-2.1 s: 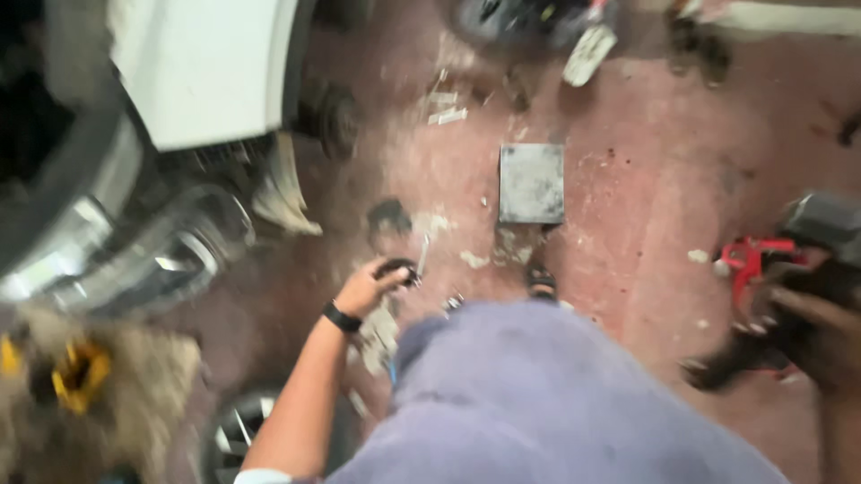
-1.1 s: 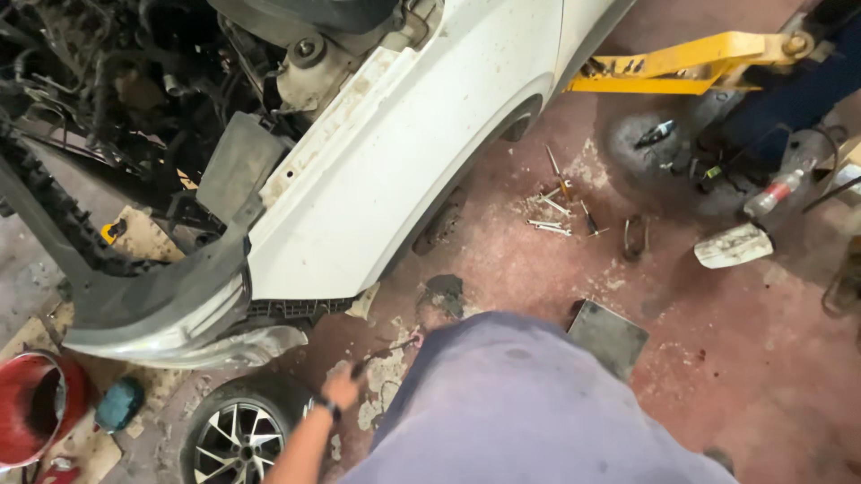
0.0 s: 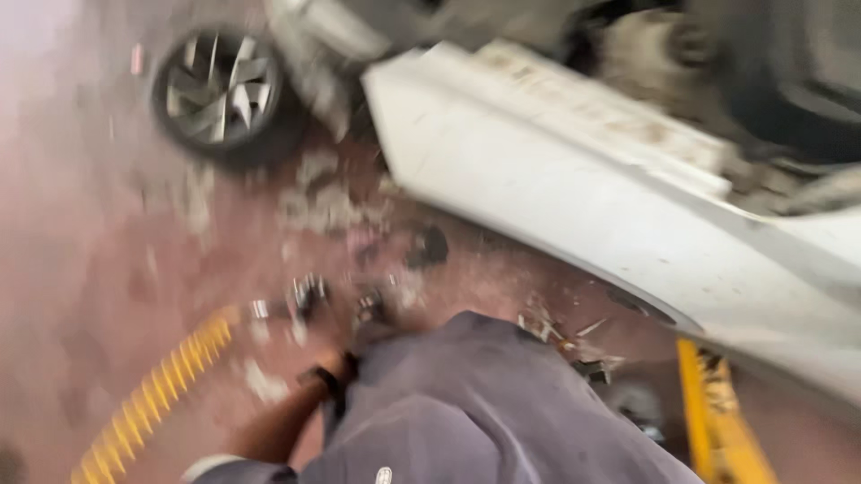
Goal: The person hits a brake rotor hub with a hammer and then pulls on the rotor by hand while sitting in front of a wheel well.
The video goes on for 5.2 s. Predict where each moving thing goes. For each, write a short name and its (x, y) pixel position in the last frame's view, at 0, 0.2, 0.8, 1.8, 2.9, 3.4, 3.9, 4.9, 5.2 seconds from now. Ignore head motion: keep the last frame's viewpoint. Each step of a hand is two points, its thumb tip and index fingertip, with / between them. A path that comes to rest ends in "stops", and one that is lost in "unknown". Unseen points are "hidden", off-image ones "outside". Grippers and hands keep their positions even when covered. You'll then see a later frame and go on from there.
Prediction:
short sledgehammer with black handle: (507, 425) (515, 407) (534, 363) (561, 335) (578, 316) (580, 312) (581, 315) (579, 325) (580, 325)
rusty brake rotor with hub: (654, 304) (654, 304) (654, 304) (574, 290) (590, 300) (587, 303) (590, 304) (586, 299) (591, 307)
left hand: (364, 364)/(363, 359) (382, 389)/(380, 393) (466, 317)/(467, 313) (518, 228)/(507, 219) (527, 241)/(527, 229) stops
right hand: (562, 390)/(570, 392) (564, 393)/(572, 392) (540, 374)/(547, 367) (554, 332)/(562, 326) (572, 312)/(580, 307) (573, 311)/(582, 306) (574, 314)/(580, 309) (573, 328)/(579, 315) (574, 325)/(579, 314)

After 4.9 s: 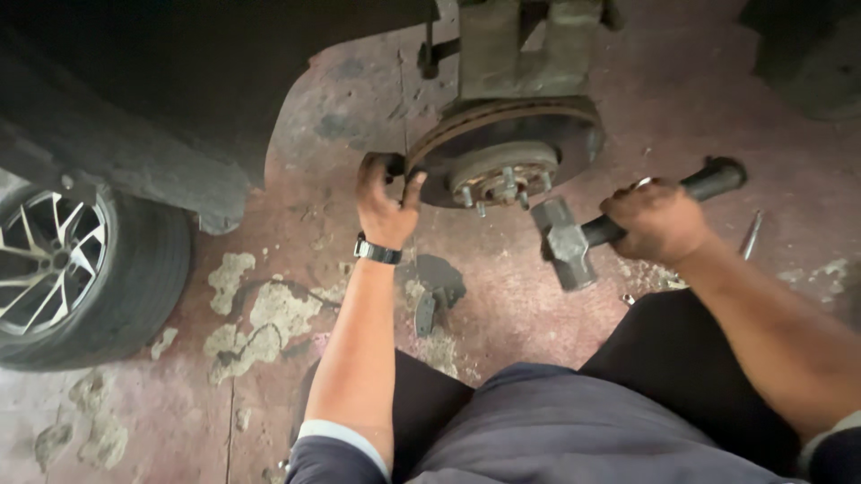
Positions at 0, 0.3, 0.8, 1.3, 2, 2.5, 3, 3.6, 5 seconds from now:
short sledgehammer with black handle: (623, 221) (624, 219) (614, 213) (611, 213) (620, 219) (618, 219) (617, 206) (620, 198) (634, 207)
rusty brake rotor with hub: (503, 156) (503, 153) (490, 145) (493, 140) (495, 145) (498, 143) (495, 140) (494, 133) (496, 145)
left hand: (424, 172)/(402, 164) (423, 171)/(401, 165) (430, 180)/(389, 172) (442, 177)/(468, 186) (472, 194)/(470, 188) (475, 195)/(464, 198) (461, 178)/(453, 178) (464, 171)/(446, 188) (480, 189)/(442, 199)
right hand: (619, 233)/(609, 206) (615, 227)/(607, 204) (605, 216)/(603, 203) (603, 219)/(599, 202) (612, 230)/(607, 210) (610, 237)/(605, 213) (608, 222)/(602, 205) (610, 217)/(609, 200) (619, 209)/(620, 193)

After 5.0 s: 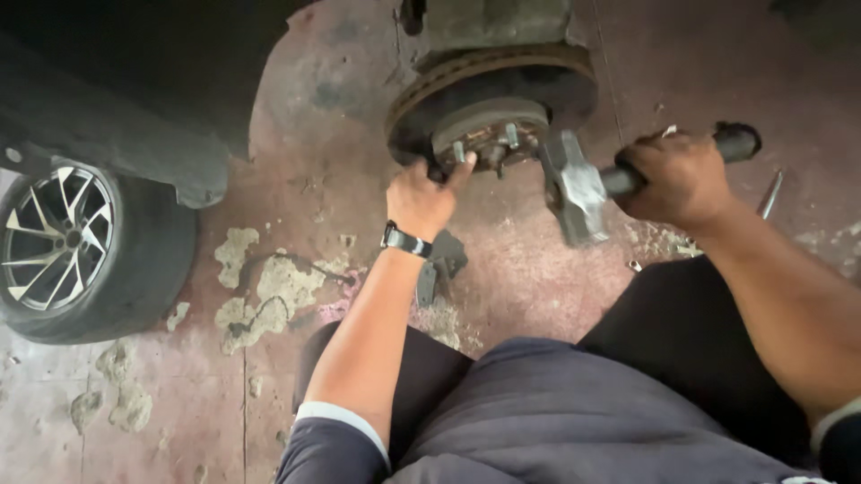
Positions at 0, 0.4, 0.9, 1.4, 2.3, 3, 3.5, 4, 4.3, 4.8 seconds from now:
short sledgehammer with black handle: (638, 173) (629, 197) (638, 189) (641, 180) (647, 194) (647, 179) (638, 181) (635, 197) (639, 186) (631, 184)
left hand: (475, 159)/(438, 173) (475, 149)/(434, 167) (457, 165)/(460, 165) (464, 171)/(460, 177) (475, 172)/(467, 161) (467, 163)/(460, 167) (467, 171)/(461, 179) (460, 166)/(450, 181) (465, 167)/(475, 169) (477, 177)/(447, 178)
right hand: (622, 176)/(623, 158) (624, 212)/(612, 191) (627, 201)/(623, 181) (629, 192)/(628, 179) (645, 211)/(632, 190) (633, 193)/(632, 176) (625, 201)/(625, 183) (626, 204)/(626, 184) (626, 198)/(627, 179) (622, 197)/(620, 181)

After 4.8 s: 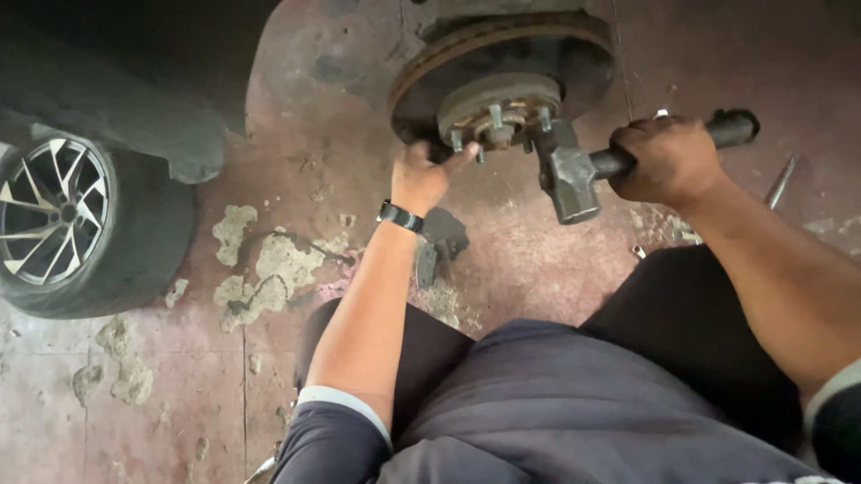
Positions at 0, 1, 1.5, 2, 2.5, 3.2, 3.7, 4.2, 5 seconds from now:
short sledgehammer with black handle: (632, 157) (643, 175) (637, 174) (637, 181) (641, 160) (637, 170) (634, 148) (632, 165) (620, 195)
left hand: (474, 151)/(443, 153) (467, 138)/(440, 159) (474, 149)/(485, 154) (479, 161)/(467, 135) (450, 142)/(456, 148) (461, 141)/(493, 141) (471, 148)/(475, 145) (475, 159)/(473, 158) (465, 150)/(461, 159)
right hand: (623, 172)/(621, 155) (630, 193)/(629, 170) (626, 190)/(622, 164) (627, 183)/(626, 160) (631, 177)/(632, 157) (626, 181)/(624, 159) (624, 165)/(627, 154) (618, 185)/(617, 163) (618, 213)/(610, 199)

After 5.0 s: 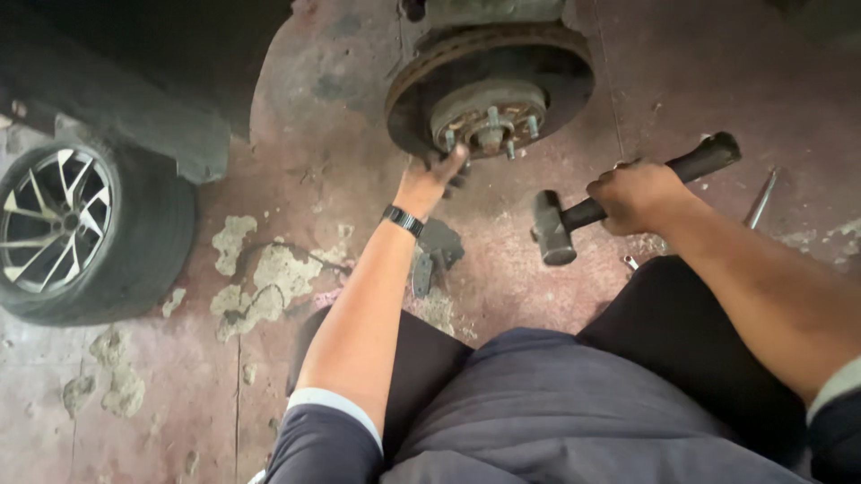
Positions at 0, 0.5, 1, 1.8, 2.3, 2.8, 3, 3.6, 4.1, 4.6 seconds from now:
short sledgehammer with black handle: (619, 200) (660, 224) (641, 240) (643, 244) (631, 234) (640, 163) (627, 160) (616, 168) (622, 172) (633, 184)
rusty brake rotor with hub: (490, 93) (486, 78) (506, 79) (483, 83) (492, 95) (492, 88) stops
left hand: (467, 154)/(463, 164) (446, 153)/(445, 180) (453, 193)/(436, 198) (404, 91)/(383, 83) (410, 103)/(389, 95) (473, 147)/(455, 149) (566, 186)/(560, 205) (576, 202)/(557, 195) (579, 198)/(569, 200) (582, 268)/(556, 231)
right hand: (616, 218)/(609, 205) (651, 242)/(645, 236) (646, 250)/(632, 239) (644, 255)/(636, 246) (634, 252)/(630, 243) (641, 187)/(637, 159) (626, 182)/(626, 150) (621, 173)/(626, 157) (627, 172)/(636, 161) (646, 187)/(642, 167)

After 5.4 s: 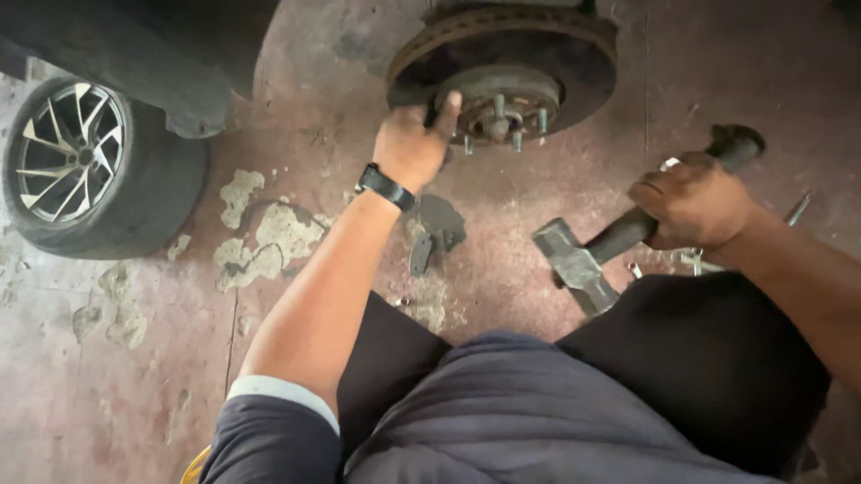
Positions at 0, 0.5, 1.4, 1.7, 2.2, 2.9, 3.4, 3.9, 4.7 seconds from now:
short sledgehammer with black handle: (639, 223) (623, 162) (616, 206) (616, 194) (619, 220) (679, 212) (651, 187) (598, 226) (598, 226)
left hand: (453, 101)/(426, 118) (449, 111)/(437, 143) (450, 116)/(449, 143) (447, 113)/(451, 138) (437, 118)/(437, 151) (437, 103)/(456, 126) (424, 118)/(408, 133) (400, 89)/(387, 87) (400, 99)/(386, 90)
right hand: (653, 224)/(645, 197) (620, 164)/(634, 155) (621, 209)/(623, 191) (622, 197)/(628, 177) (631, 218)/(627, 200) (690, 215)/(703, 211) (675, 177)/(685, 166) (583, 100)/(620, 55) (579, 109)/(572, 149)

